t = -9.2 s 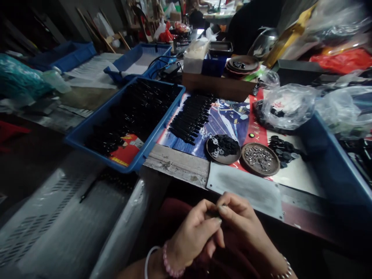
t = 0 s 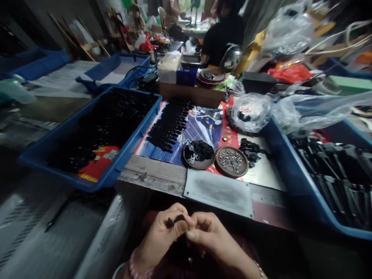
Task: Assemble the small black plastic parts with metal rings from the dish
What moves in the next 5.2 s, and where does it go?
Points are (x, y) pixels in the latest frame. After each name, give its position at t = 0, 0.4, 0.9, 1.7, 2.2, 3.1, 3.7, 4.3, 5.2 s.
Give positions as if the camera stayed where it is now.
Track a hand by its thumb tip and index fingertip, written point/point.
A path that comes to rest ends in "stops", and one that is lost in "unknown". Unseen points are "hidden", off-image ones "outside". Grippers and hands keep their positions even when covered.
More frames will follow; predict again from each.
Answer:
black plastic arm with round end: (169, 223) (160, 214) (160, 223) (161, 226) hidden hidden hidden hidden hidden
black plastic arm with round end: (180, 219) (174, 217) (173, 215) (178, 220) (189, 224) (196, 238) (190, 235) (187, 228) (194, 236)
small black ring: hidden hidden hidden hidden (199, 213) (198, 236) (195, 234) stops
left hand: (189, 220)/(194, 230) (174, 207)/(182, 220) (176, 221)/(186, 221) (180, 225)/(178, 231) (191, 231)/(189, 228) (199, 249)/(195, 249) (185, 231)/(191, 212) (189, 232)/(188, 225) (196, 237)/(193, 234)
right hand: (186, 234)/(192, 236) (219, 180)/(218, 181) (206, 162)/(204, 160) (208, 162)/(207, 158) (202, 214)/(204, 211) (198, 234)/(199, 236) (196, 231)/(199, 233) (196, 230)/(198, 233) (196, 227)/(200, 234)

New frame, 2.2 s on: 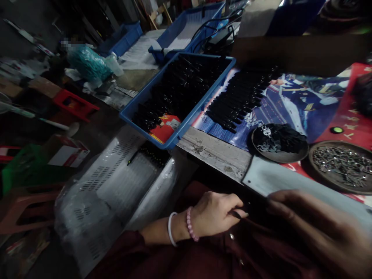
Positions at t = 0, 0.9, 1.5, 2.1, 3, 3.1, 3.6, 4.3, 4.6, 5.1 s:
black plastic arm with round end: (245, 207) (254, 224) (245, 217) (245, 210) (252, 220) (254, 220) (255, 222) (247, 204) (240, 187) (249, 193)
small black ring: (268, 203) (257, 223) (254, 220) (251, 219) (255, 219) (258, 220) (258, 221) hidden hidden hidden
left hand: (247, 214)/(243, 210) (256, 235)/(248, 231) (238, 210)/(246, 197) (251, 215)/(243, 207) (257, 223)/(247, 217) (257, 223)/(246, 219) (258, 222)/(253, 221) (253, 199)/(247, 200) (242, 181)/(238, 183) (251, 190)/(247, 193)
right hand: (275, 207)/(273, 204) (260, 222)/(256, 223) (260, 219)/(259, 221) (258, 217)/(256, 220) (258, 215)/(260, 222) (258, 216)/(257, 221) (260, 220)/(253, 214) (260, 214)/(250, 198) (234, 217)/(236, 210) (261, 222)/(257, 218)

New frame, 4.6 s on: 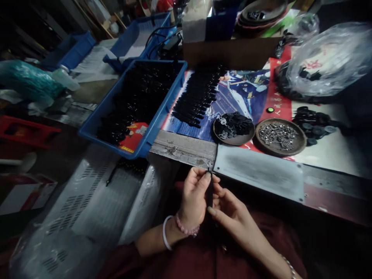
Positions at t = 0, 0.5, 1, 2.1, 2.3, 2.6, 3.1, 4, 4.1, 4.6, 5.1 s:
black plastic arm with round end: (209, 178) (215, 182) (234, 200) (231, 198) (243, 203) (242, 209) (239, 207) (241, 207) (239, 204) (234, 201) (227, 195)
round black plastic cap: hidden hidden hidden (322, 158) (263, 201) (254, 205) (249, 200) (243, 204) (242, 203) (236, 199) (229, 194)
left hand: (209, 173)/(207, 175) (215, 178)/(214, 182) (237, 197)/(229, 203) (233, 193)/(225, 199) (246, 200)/(237, 203) (245, 205)/(236, 208) (241, 206)/(234, 209) (245, 215)/(243, 207) (246, 214)/(242, 200) (245, 214)/(242, 192) (234, 207)/(235, 190)
right hand: (209, 208)/(212, 200) (228, 205)/(227, 202) (241, 201)/(230, 200) (312, 164)/(317, 148) (270, 208)/(264, 200) (261, 197)/(252, 195) (255, 192)/(249, 193) (246, 197)/(252, 209) (245, 200)/(248, 207) (241, 197)/(242, 201) (233, 190)/(234, 198)

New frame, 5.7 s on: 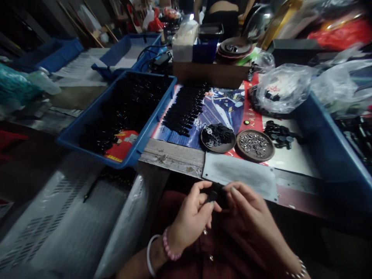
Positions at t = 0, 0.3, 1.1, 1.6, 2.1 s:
black plastic arm with round end: (213, 193) (209, 193) (211, 191) (216, 192) (222, 198)
round black plastic cap: (216, 191) (209, 193) (211, 191) (217, 192) (223, 196)
left hand: (212, 202)/(210, 186) (210, 196)/(210, 185) (212, 196)/(211, 184) (218, 197)/(217, 185) (217, 205)/(224, 191)
right hand: (231, 187)/(227, 191) (257, 149)/(257, 143) (260, 141)/(261, 141) (248, 177)/(248, 178) (227, 201)/(227, 197)

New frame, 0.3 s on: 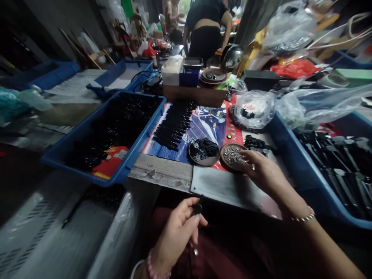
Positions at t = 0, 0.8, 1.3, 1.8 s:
black plastic arm with round end: (197, 208) (199, 206) (204, 206) (209, 212)
round black plastic cap: (198, 208) (200, 206) (205, 206) (210, 211)
left hand: (198, 211)/(198, 199) (200, 211)/(200, 199) (206, 212)/(206, 199) (205, 221)/(212, 205)
right hand: (239, 162)/(239, 156) (241, 155)/(243, 154) (230, 190)/(231, 190) (213, 215)/(213, 210)

